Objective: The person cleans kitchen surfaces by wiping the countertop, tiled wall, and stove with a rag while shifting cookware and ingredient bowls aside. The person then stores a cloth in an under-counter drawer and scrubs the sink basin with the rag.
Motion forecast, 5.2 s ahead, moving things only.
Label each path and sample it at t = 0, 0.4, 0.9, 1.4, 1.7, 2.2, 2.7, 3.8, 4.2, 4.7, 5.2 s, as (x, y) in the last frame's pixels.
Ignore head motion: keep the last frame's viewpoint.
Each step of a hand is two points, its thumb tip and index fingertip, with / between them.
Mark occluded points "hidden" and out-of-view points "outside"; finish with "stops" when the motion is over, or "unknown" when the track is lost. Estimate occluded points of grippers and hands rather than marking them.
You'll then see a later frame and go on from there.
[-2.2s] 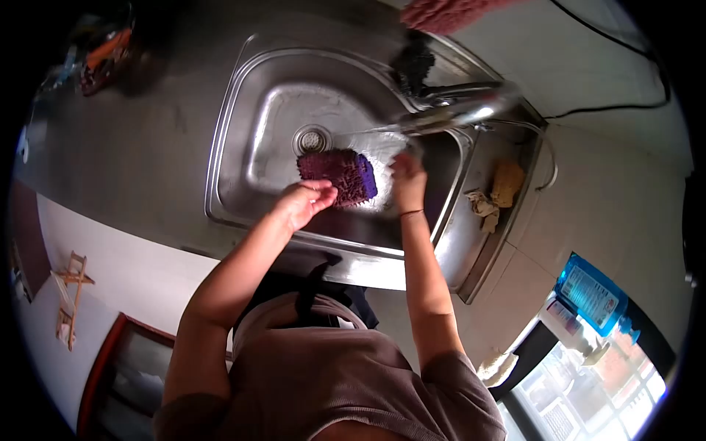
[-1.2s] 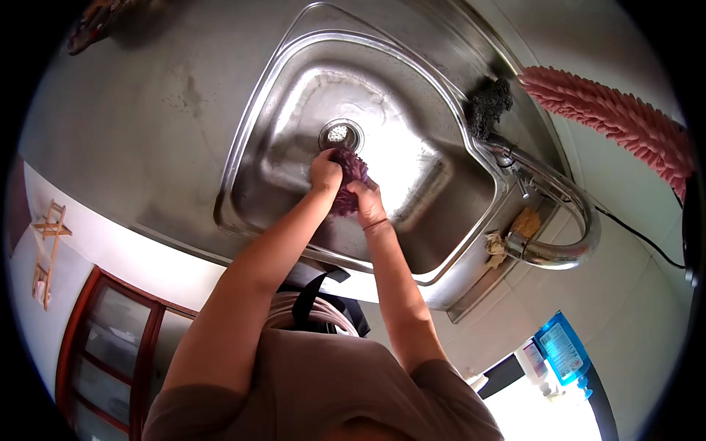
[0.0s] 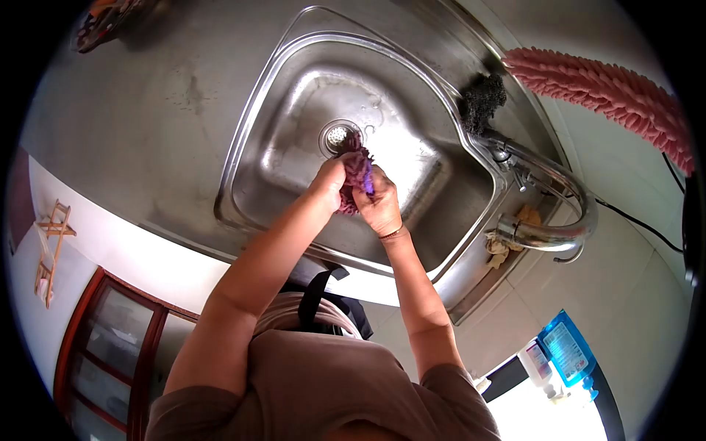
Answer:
purple and maroon chenille rag: (355, 172) (364, 170) (412, 145) (390, 59) (309, 44) (245, 186) (355, 249) (445, 179) (449, 180) (446, 147) (362, 92)
left hand: (356, 154)/(363, 158) (366, 179)/(372, 164) (324, 195)/(324, 185) (299, 204)/(302, 200) (276, 194)/(282, 190) (221, 195)/(231, 185) (288, 227)/(299, 219) (292, 235)/(302, 227) (288, 225)/(295, 219) (247, 195)/(254, 188) (247, 197)/(256, 192)
right hand: (360, 188)/(357, 172) (402, 184)/(373, 178) (419, 144)/(420, 131) (371, 60)/(379, 54) (290, 68)/(297, 54) (235, 226)/(234, 207) (372, 271)/(371, 254) (441, 215)/(440, 206) (457, 200)/(457, 195) (457, 143)/(462, 139) (358, 109)/(357, 98)

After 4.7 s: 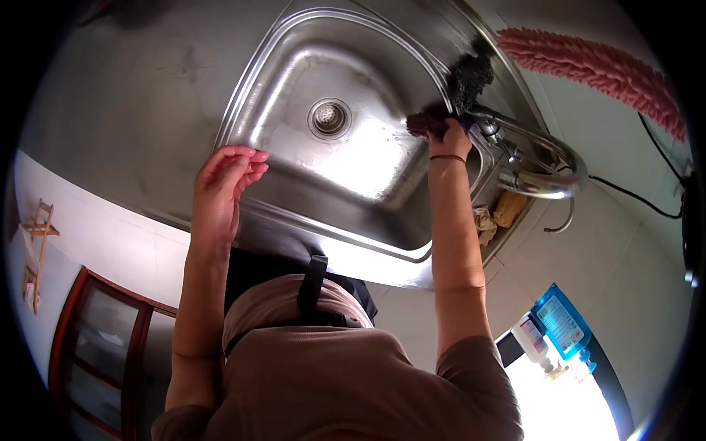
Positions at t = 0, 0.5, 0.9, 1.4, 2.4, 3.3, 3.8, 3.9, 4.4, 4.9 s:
purple and maroon chenille rag: (435, 123) (353, 71) (407, 132) (413, 146) (332, 63) (388, 145) (360, 73) (333, 60) (273, 104) (258, 171)
left hand: (243, 156)/(251, 149) (242, 160)/(251, 155) (296, 172)/(306, 168) (306, 187)/(314, 183) (250, 176)/(258, 170) (297, 180)/(307, 179) (251, 159)/(260, 155) (238, 156)/(246, 153) (184, 155)/(193, 146) (221, 194)/(232, 186)
right hand: (446, 118)/(450, 115) (348, 86)/(347, 76) (426, 142)/(420, 135) (431, 163)/(431, 159) (302, 73)/(312, 63) (388, 170)/(390, 160) (363, 67)/(371, 60) (337, 58)/(345, 46) (282, 111)/(269, 97) (281, 199)/(275, 194)

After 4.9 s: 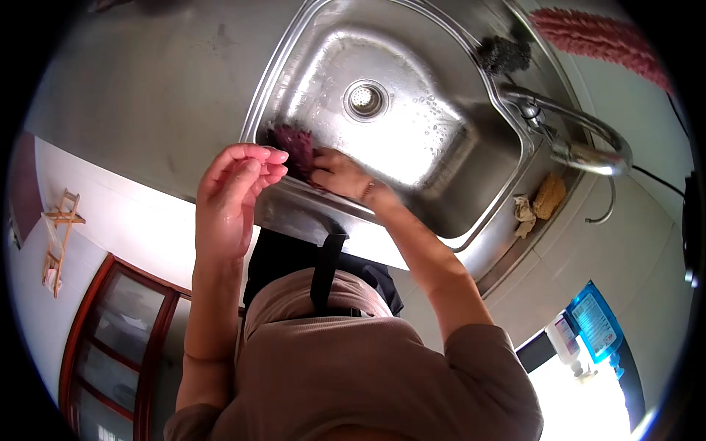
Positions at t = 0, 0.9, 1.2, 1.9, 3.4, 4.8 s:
purple and maroon chenille rag: (292, 149) (325, 181) (275, 143) (363, 20) (329, 41) (335, 26)
left hand: (253, 159)/(265, 151) (167, 215)/(175, 200) (141, 179)/(150, 168) (154, 112)/(166, 101) (170, 129)/(178, 116) (214, 133)/(224, 123)
right hand: (316, 177)/(311, 173) (329, 212)/(324, 204) (258, 172)/(261, 156) (390, 6)/(394, 5) (312, 67)/(309, 63) (330, 24)/(335, 11)

